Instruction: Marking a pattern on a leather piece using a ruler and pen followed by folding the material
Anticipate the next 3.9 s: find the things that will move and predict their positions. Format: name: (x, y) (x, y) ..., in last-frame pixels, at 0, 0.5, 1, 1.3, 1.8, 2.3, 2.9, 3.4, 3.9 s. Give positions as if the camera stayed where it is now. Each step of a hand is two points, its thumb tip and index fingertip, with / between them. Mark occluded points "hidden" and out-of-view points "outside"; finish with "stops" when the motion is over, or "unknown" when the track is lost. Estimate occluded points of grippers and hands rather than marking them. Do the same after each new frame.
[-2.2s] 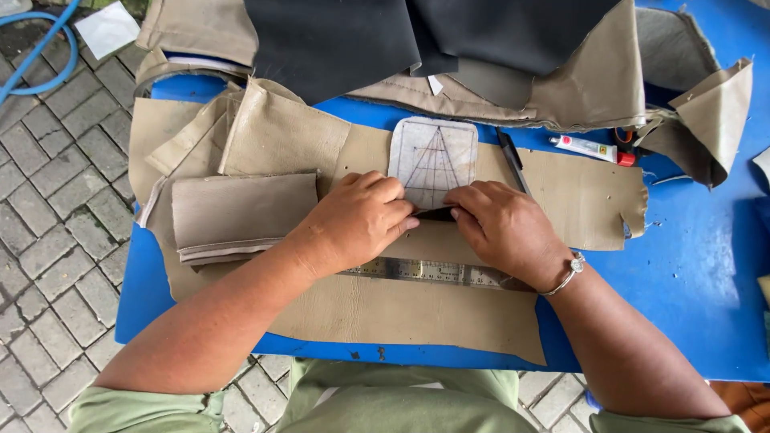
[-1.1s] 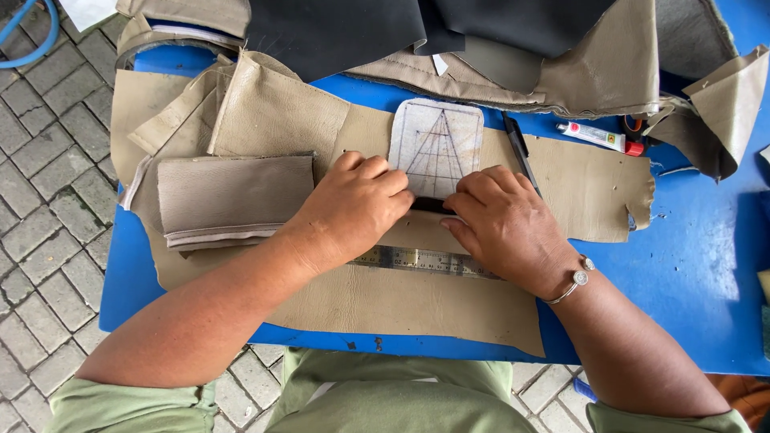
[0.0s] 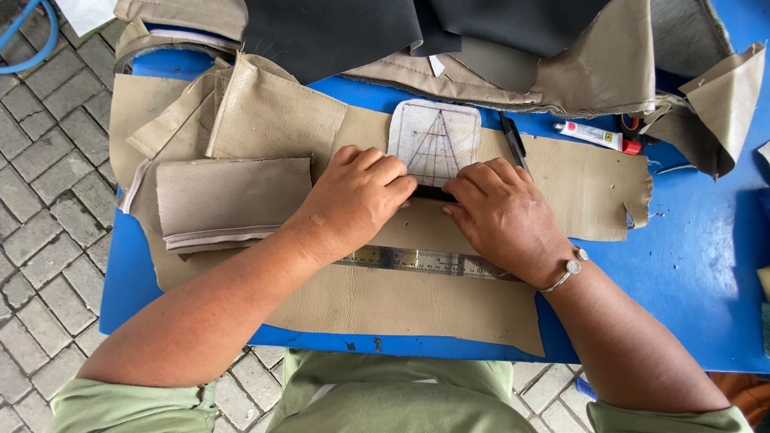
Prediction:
left hand: (406, 194)/(401, 191) (401, 189)/(399, 193) (409, 184)/(407, 182) (404, 185)/(405, 182) (406, 187)/(410, 185) (409, 188)/(409, 183) (411, 182)/(410, 179) (403, 180)/(407, 174) (410, 187)/(407, 168)
right hand: (447, 207)/(452, 189) (449, 198)/(454, 188) (453, 189)/(455, 176) (449, 201)/(450, 179) (456, 201)/(455, 195) (455, 199)/(457, 192) (464, 190)/(461, 186) (462, 186)/(460, 177) (455, 189)/(462, 174)

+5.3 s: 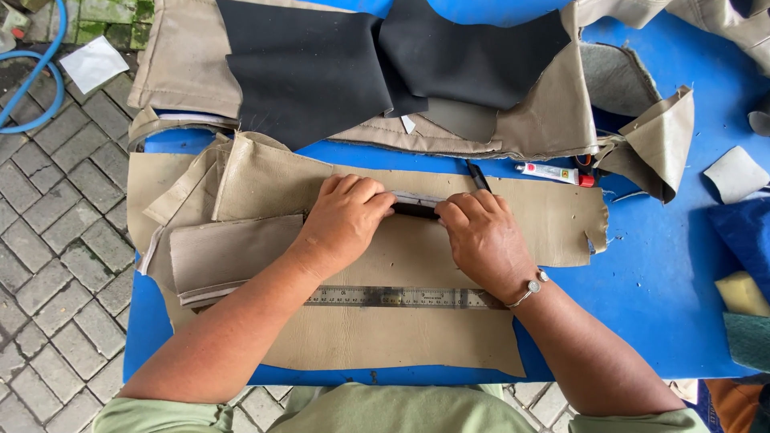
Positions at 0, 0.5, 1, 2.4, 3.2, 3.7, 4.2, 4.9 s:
small black leather piece with pen-marked white back: (415, 204) (416, 201) (416, 209) (416, 238) (417, 243) (416, 248) (414, 254) (415, 256)
left hand: (390, 209)/(387, 205) (394, 209)/(390, 193) (398, 223)/(389, 219) (401, 256)/(403, 213) (393, 213)/(402, 206) (393, 214)/(401, 204) (402, 223)/(399, 218) (401, 220)/(399, 211)
right hand: (444, 219)/(442, 211) (439, 218)/(445, 202) (435, 227)/(441, 223) (432, 224)/(434, 197) (441, 213)/(439, 209) (443, 215)/(439, 212) (434, 227)/(437, 223) (436, 221)/(441, 212)

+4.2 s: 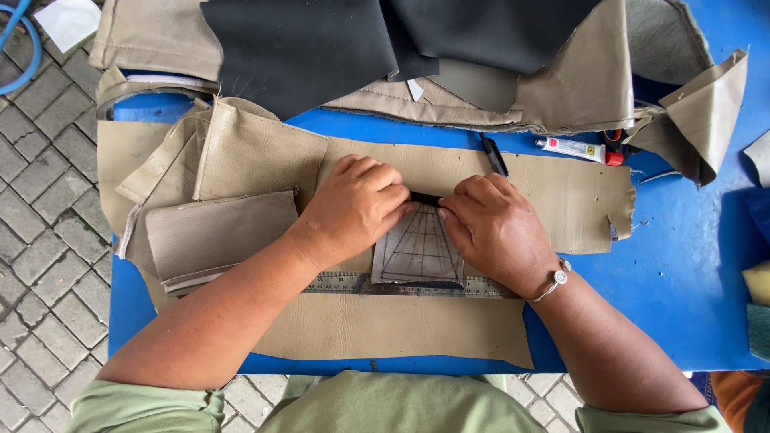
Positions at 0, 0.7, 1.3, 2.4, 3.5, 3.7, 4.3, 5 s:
right hand: (442, 211)/(445, 206) (444, 203)/(450, 193) (442, 209)/(444, 213) (436, 203)/(440, 196) (443, 206)/(440, 202) (444, 204)/(444, 198) (441, 206)/(447, 205) (447, 193)/(446, 191)

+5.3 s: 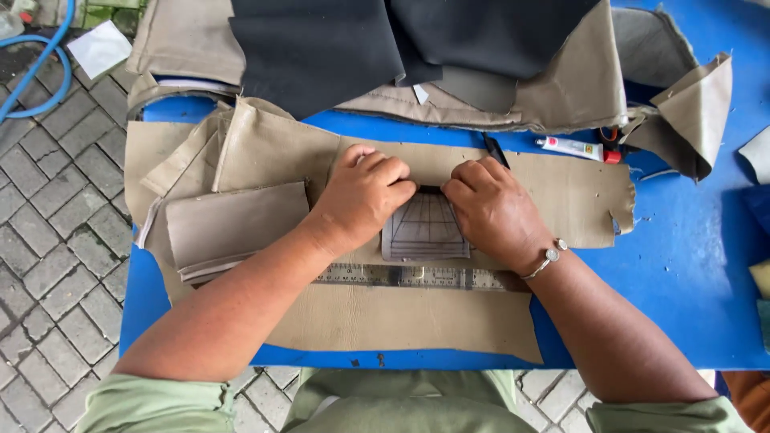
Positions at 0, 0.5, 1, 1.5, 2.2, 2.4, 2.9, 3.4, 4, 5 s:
left hand: (406, 185)/(404, 192) (400, 193)/(402, 196) (399, 191)/(402, 192) (402, 195)/(407, 192) (399, 196)/(404, 197) (400, 196)/(403, 197) (398, 199)/(403, 201) (398, 206)/(401, 210) (400, 206)/(401, 204) (398, 195)/(402, 194)
right hand: (454, 190)/(450, 192) (453, 198)/(451, 201) (453, 196)/(447, 186) (445, 197)/(443, 190) (451, 198)/(446, 194) (448, 198)/(446, 195) (447, 202)/(445, 197) (447, 208)/(449, 208) (451, 206)/(447, 201) (448, 203)/(448, 195)

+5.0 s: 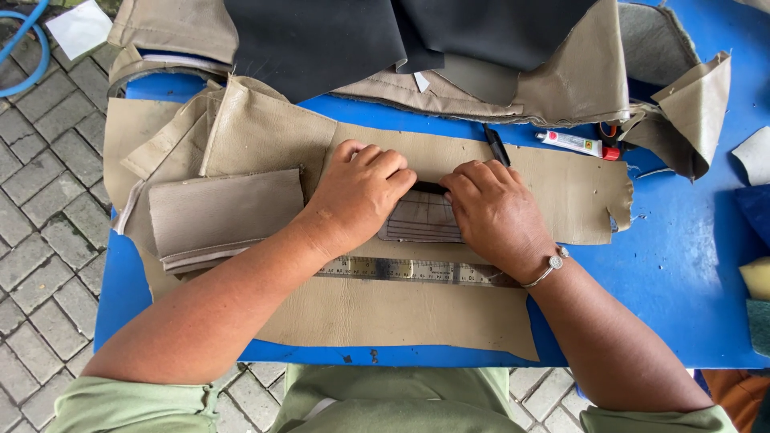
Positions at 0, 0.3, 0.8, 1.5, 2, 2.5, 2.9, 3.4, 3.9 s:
left hand: (397, 184)/(402, 183) (398, 187)/(403, 187) (398, 190)/(401, 191) (397, 207)/(399, 204) (395, 200)/(398, 191) (398, 181)/(400, 181) (399, 195)/(400, 190) (397, 190)/(403, 184) (394, 187)/(399, 185)
right hand: (449, 194)/(449, 185) (447, 196)/(450, 189) (451, 193)/(449, 192) (451, 206)/(450, 206) (449, 200)/(447, 192) (451, 190)/(450, 189) stops

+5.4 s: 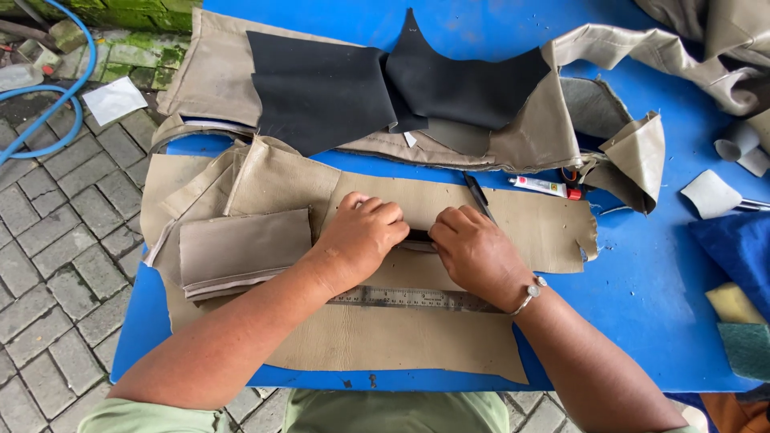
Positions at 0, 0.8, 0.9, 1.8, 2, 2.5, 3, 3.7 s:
small black leather piece with pen-marked white back: (417, 239) (419, 231) (421, 235) (420, 210) (422, 217) (423, 208) (428, 211) (415, 225)
left hand: (392, 233)/(395, 236) (392, 226)/(392, 229) (394, 234)/(395, 235) (400, 221)/(404, 217) (397, 247)/(403, 229) (401, 239)/(401, 202) (401, 241)/(404, 182) (381, 219)/(385, 205)
right hand: (437, 247)/(437, 240) (433, 240)/(437, 230) (435, 243)/(437, 238) (439, 231)/(442, 229) (427, 246)/(427, 216) (435, 310)/(436, 279) (436, 305)/(429, 287) (437, 246)/(443, 239)

